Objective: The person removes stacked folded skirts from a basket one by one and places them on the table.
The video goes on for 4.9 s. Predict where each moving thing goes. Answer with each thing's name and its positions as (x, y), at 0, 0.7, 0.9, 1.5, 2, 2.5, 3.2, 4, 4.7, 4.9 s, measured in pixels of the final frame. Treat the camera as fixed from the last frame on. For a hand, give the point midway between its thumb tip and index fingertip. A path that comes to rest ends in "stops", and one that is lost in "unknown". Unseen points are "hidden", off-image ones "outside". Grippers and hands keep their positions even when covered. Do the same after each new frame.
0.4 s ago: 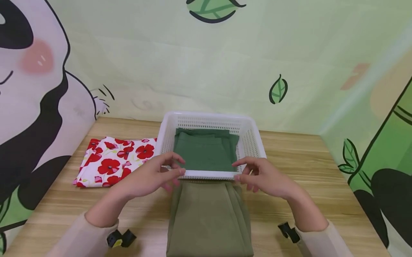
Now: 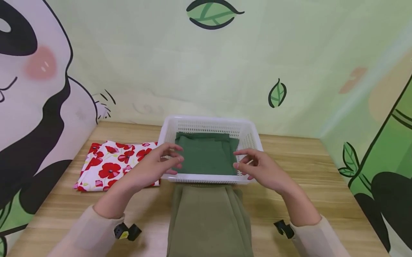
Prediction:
folded dark green skirt: (205, 156) (205, 156) (205, 156) (205, 156) (205, 156) (206, 156) (208, 156) (210, 155) (215, 149) (218, 147)
left hand: (182, 154) (181, 139) (179, 137) (182, 137) (182, 137) (184, 140) (188, 147) (191, 148) (192, 142) (193, 141)
right hand: (229, 159) (228, 142) (229, 140) (231, 141) (231, 141) (226, 147) (222, 151) (224, 152) (231, 146) (233, 144)

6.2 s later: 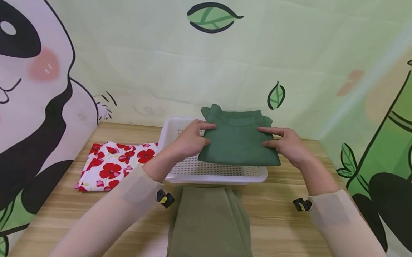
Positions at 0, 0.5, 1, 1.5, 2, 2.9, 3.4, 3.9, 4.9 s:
folded dark green skirt: (238, 138) (250, 140) (259, 144) (269, 150) (278, 155) (297, 162) (303, 168) (303, 174) (296, 182)
left hand: (210, 133) (219, 136) (227, 139) (237, 144) (245, 149) (261, 159) (272, 167) (278, 175) (270, 180)
right hand: (254, 136) (263, 138) (272, 142) (281, 147) (289, 150) (303, 155) (308, 159) (307, 166) (304, 177)

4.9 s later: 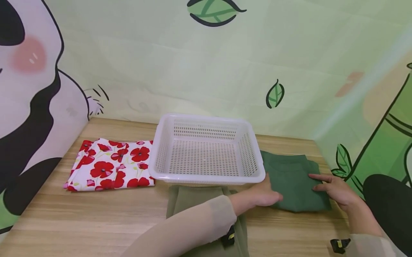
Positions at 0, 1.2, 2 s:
left hand: (268, 180) (275, 187) (274, 178)
right hand: (301, 177) (295, 168) (282, 153)

